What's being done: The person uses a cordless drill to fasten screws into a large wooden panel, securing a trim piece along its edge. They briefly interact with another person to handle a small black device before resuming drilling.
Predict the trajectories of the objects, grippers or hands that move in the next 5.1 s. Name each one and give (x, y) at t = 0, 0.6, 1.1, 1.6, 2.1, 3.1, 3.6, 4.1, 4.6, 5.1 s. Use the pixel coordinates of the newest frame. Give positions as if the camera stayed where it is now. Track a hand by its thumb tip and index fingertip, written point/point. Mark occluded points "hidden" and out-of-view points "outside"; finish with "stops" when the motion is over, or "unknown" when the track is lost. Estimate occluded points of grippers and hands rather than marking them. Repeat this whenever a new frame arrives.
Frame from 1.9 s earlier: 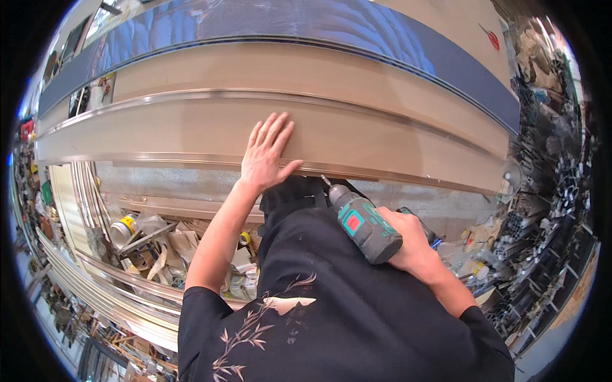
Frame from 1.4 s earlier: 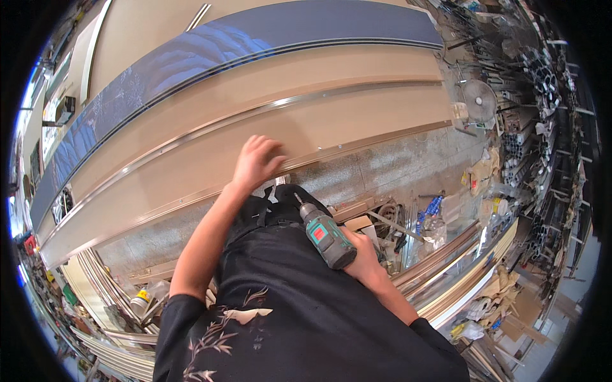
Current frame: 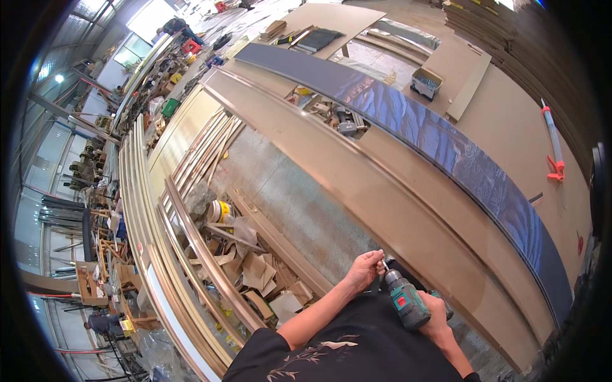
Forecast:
teal and black cordless drill: (407, 302) (405, 253) (368, 234) (372, 227) (375, 223) (383, 219) (373, 216) (387, 219) (402, 204) (409, 210)
small metal screw: (382, 258) (387, 210) (380, 204) (384, 191) (384, 186) (384, 193) hidden hidden hidden hidden
left hand: (378, 250)/(381, 256) (384, 204)/(387, 216) (374, 198)/(380, 203) (377, 199)/(387, 199) (375, 192)/(380, 190) (377, 188)/(373, 181) (400, 156)/(402, 150) (442, 108)/(441, 107) (445, 93)/(444, 95) (315, 145)/(314, 145)
right hand: (407, 310)/(409, 295) (401, 262)/(406, 251) (361, 241)/(377, 230) (364, 236)/(381, 225) (369, 227)/(381, 221) (386, 222)/(398, 216) (377, 223)/(389, 220) (384, 229)/(398, 222) (396, 215)/(407, 213) (404, 220)/(410, 218)

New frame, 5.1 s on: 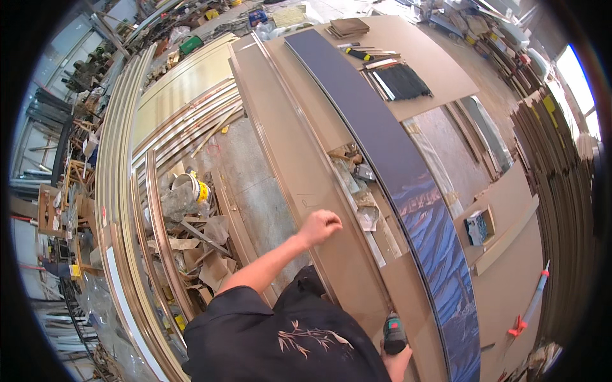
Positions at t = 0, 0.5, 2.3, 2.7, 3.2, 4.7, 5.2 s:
teal and black cordless drill: (394, 334) (391, 348) (321, 360) (319, 357) (322, 363) (335, 370) (315, 334)
small metal screw: hidden (312, 177) (349, 327) (346, 325) (347, 327) hidden hidden
left hand: (339, 227)/(338, 225) (312, 177)/(313, 175) (340, 321)/(371, 302) (340, 323)/(371, 306) (338, 328)/(368, 311) (340, 321)/(364, 306) (323, 215)/(324, 209)
right hand: (386, 343)/(391, 340) (379, 354)/(387, 351) (313, 362)/(326, 359) (312, 360)/(323, 358) (314, 363)/(326, 362) (332, 370)/(336, 368) (313, 333)/(320, 329)

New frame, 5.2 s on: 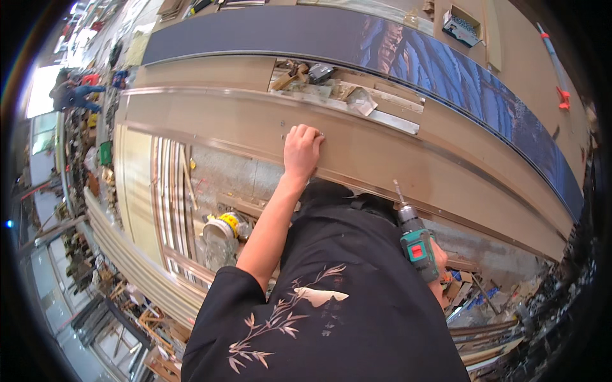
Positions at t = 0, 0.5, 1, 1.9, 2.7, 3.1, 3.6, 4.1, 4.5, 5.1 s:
teal and black cordless drill: (418, 247) (365, 234) (359, 217) (362, 215) (359, 183) (357, 177) (360, 179) (366, 179) (362, 172) (361, 152)
long tan panel with metal trim: (406, 170) (406, 170) (406, 170) (406, 170) (415, 174) (417, 172) (417, 174) (420, 176) (418, 174) (417, 172)
small metal screw: hidden hidden (327, 135) (331, 145) (339, 125) (337, 124) (340, 126) (344, 133) (342, 130) hidden
left hand: (322, 139)/(317, 135) (330, 140)/(327, 134) (322, 133)/(326, 132) (327, 138)/(334, 145) (335, 144)/(324, 124) (331, 148)/(324, 129) (328, 148)/(326, 133) (335, 149)/(332, 136) (334, 152)/(328, 136) (331, 136)/(330, 113)
right hand: (415, 248)/(418, 239) (360, 237)/(366, 225) (355, 219)/(360, 201) (357, 213)/(362, 196) (355, 192)/(359, 178) (354, 185)/(359, 172) (357, 184)/(365, 172) (373, 178)/(381, 169) (370, 173)/(379, 162) (369, 173)/(376, 150)

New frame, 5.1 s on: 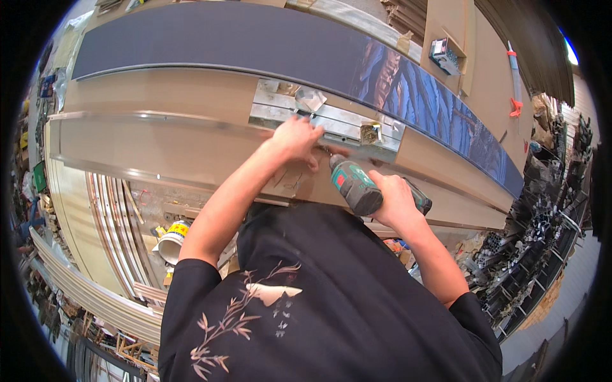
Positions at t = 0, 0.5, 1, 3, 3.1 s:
teal and black cordless drill: (355, 186) (358, 225) (354, 252) (341, 248) (341, 249)
small metal screw: hidden (299, 159) (310, 194) (315, 201) (316, 201)
left hand: (314, 161)/(312, 136) (300, 160)/(299, 155) (297, 182)/(304, 181) (306, 202)/(317, 169) (306, 202)/(317, 170)
right hand: (363, 206)/(369, 185) (364, 234)/(364, 216) (355, 255)/(357, 237) (339, 258)/(348, 248) (342, 257)/(349, 249)

